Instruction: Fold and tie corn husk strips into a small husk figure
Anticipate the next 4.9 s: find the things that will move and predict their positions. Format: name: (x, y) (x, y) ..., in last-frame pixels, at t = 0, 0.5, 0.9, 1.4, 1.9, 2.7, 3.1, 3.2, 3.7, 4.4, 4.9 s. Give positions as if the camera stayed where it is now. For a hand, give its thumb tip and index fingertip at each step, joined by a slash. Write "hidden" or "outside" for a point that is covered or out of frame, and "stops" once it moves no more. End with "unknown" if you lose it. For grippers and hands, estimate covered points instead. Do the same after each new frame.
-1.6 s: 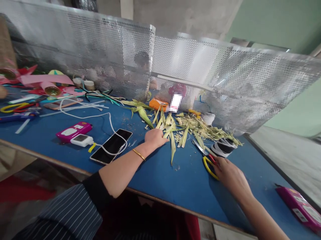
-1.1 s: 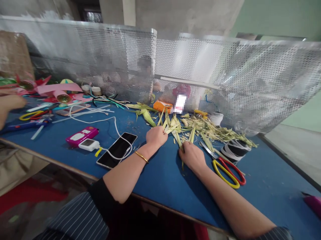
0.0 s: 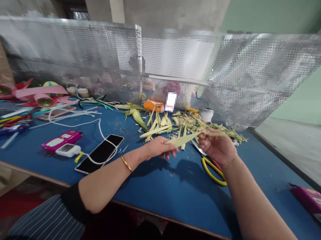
long wide corn husk: (187, 139) (197, 135) (208, 134) (217, 131) (200, 145) (159, 168) (160, 165) (162, 163) (174, 149) (171, 148) (169, 146)
left hand: (179, 146)/(179, 152) (180, 147)/(180, 154) (174, 139)/(174, 147) (169, 138)/(169, 141) (166, 135)/(170, 134) (175, 142)/(170, 149) (180, 149)/(179, 152) (181, 151)/(181, 155) (176, 158)/(173, 159) (175, 144)/(171, 150) (173, 145)/(171, 149)
right hand: (206, 131)/(204, 134) (182, 138)/(181, 140) (197, 133)/(196, 134) (202, 129)/(201, 130) (191, 136)/(189, 133) (176, 141)/(179, 142) (181, 140)/(182, 143) (182, 139)/(183, 142) (181, 141)/(182, 144) (177, 142)/(181, 150) (222, 171)/(214, 157)

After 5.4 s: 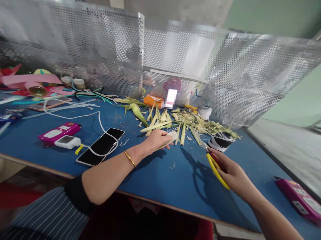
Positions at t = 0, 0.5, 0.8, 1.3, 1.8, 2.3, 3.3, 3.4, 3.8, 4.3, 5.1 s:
red and yellow scissors: (213, 163) (197, 168) (192, 165) (191, 166) (209, 168) (219, 158) stops
long wide corn husk: (167, 141) (166, 144) (166, 147) (165, 149) (157, 145) (156, 140) (172, 143) (172, 145) (186, 125) (167, 132) (178, 134)
left hand: (173, 139)/(172, 142) (175, 139)/(175, 143) (179, 141)/(178, 146) (179, 144)/(176, 148) (171, 135)/(171, 138) (168, 131)/(167, 133) (173, 144)/(170, 144) (173, 146)/(170, 146) (155, 114)/(153, 113) (175, 139)/(174, 139) (176, 140)/(175, 141)
right hand: (210, 167)/(207, 150) (191, 170)/(191, 157) (185, 167)/(185, 155) (185, 168)/(184, 159) (204, 169)/(205, 157) (186, 146)/(180, 145) (182, 142)/(181, 142) (181, 144)/(181, 147) (190, 132)/(192, 140) (172, 142)/(176, 151) (176, 139)/(176, 143)

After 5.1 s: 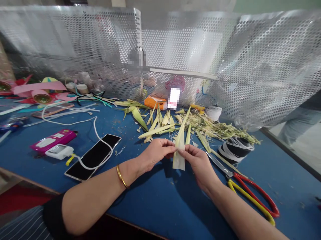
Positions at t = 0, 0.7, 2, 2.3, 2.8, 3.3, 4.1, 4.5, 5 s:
long wide corn husk: (180, 142) (183, 141) (180, 136) (171, 141) (179, 145) (204, 136) (186, 141) (169, 144) (159, 139)
left hand: (179, 148)/(177, 149) (183, 149)/(180, 151) (176, 140)/(173, 146) (177, 140)/(174, 147) (180, 143)/(174, 153) (172, 137)/(174, 146) (183, 142)/(181, 148) (173, 137)/(176, 145) (170, 133)/(162, 141)
right hand: (177, 149)/(178, 152) (179, 149)/(177, 151) (187, 143)/(182, 147) (175, 151)/(176, 160) (173, 154)/(175, 162) (214, 140)/(212, 145) (183, 147)/(187, 158) (169, 158)/(171, 166) (183, 152)/(180, 148)

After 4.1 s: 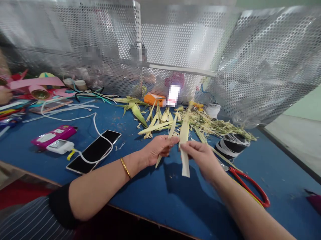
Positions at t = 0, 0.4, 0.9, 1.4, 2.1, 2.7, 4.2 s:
long wide corn husk: (184, 137) (168, 140) (158, 134) (160, 136) (162, 136) (161, 136) (162, 131)
narrow corn husk strip: (179, 135) (179, 135) (179, 136) (189, 128) (166, 135) (167, 128) (173, 128)
folded yellow-green husk strip: (184, 135) (184, 135) (184, 135) (184, 135) (184, 135) (184, 135) (169, 129)
left hand: (181, 138)/(179, 143) (172, 133)/(175, 141) (169, 129)/(162, 136) (168, 133)/(170, 138) (169, 130)/(171, 136) (174, 136)/(168, 141) (177, 139)/(171, 143)
right hand: (181, 142)/(185, 153) (168, 153)/(170, 160) (181, 148)/(178, 144) (201, 134)/(199, 133) (171, 163)/(166, 163) (190, 144)/(190, 142) (176, 146)/(176, 153)

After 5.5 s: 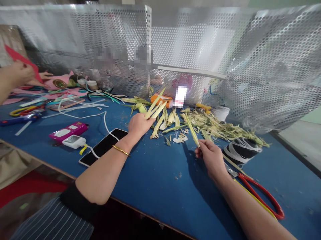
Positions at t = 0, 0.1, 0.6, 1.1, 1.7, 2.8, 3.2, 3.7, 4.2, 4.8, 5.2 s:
long wide corn husk: (153, 107) (152, 106) (139, 108) (150, 121) (164, 123) (148, 128) (149, 128) (150, 129) (149, 127) (153, 129) (154, 128)
narrow corn husk strip: (157, 110) (155, 110) (144, 109) hidden hidden hidden hidden hidden hidden hidden hidden
thin pale husk strip: hidden hidden hidden (177, 121) (180, 136) (170, 141) (172, 140) (174, 136) (174, 135) (179, 135) (177, 136)
left hand: (154, 120)/(151, 122) (154, 119)/(152, 122) (154, 117)/(153, 118) (165, 124)/(165, 126) (185, 124)/(183, 131) (160, 122)/(163, 128) (158, 121)/(162, 126) (158, 120)/(163, 124) (158, 119)/(163, 123) (163, 121)/(166, 125) (163, 122)/(167, 126)
right hand: (196, 141)/(196, 143) (196, 141)/(196, 142) (192, 138)/(193, 136) (177, 116)/(178, 115) (180, 137)/(183, 138) (177, 150)/(180, 161) (181, 145)/(183, 158) (184, 140)/(188, 155) (186, 142)/(188, 156) (194, 136)/(197, 142) (189, 143)/(185, 148)

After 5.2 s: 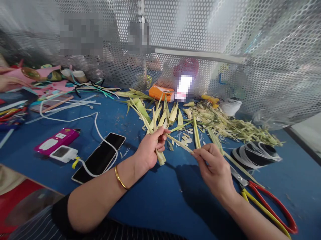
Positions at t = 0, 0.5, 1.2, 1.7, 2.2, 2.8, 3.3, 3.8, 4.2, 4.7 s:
long wide corn husk: (153, 135) (153, 135) (168, 149) (170, 150) (170, 149) (173, 151) (174, 153) (171, 151) (167, 149) (167, 151)
thin pale husk strip: (181, 144) (182, 141) (175, 147) (176, 151) (180, 144) (181, 150) (182, 156) (179, 158) (175, 158) (176, 161)
left hand: (164, 126)/(169, 132) (163, 123)/(168, 128) (175, 138)/(186, 142) (176, 138)/(187, 145) (174, 135)/(186, 140) (177, 138)/(187, 140) (187, 144)/(188, 140) (174, 134)/(178, 138) (169, 131)/(170, 136) (171, 134)/(172, 138)
right hand: (195, 153)/(191, 157) (197, 152)/(192, 154) (180, 160)/(184, 168) (179, 162)/(185, 168) (186, 157)/(189, 161) (183, 160)/(188, 164) (183, 160)/(184, 162) (182, 162)/(186, 166) (176, 170)/(178, 164) (175, 173)/(177, 169)

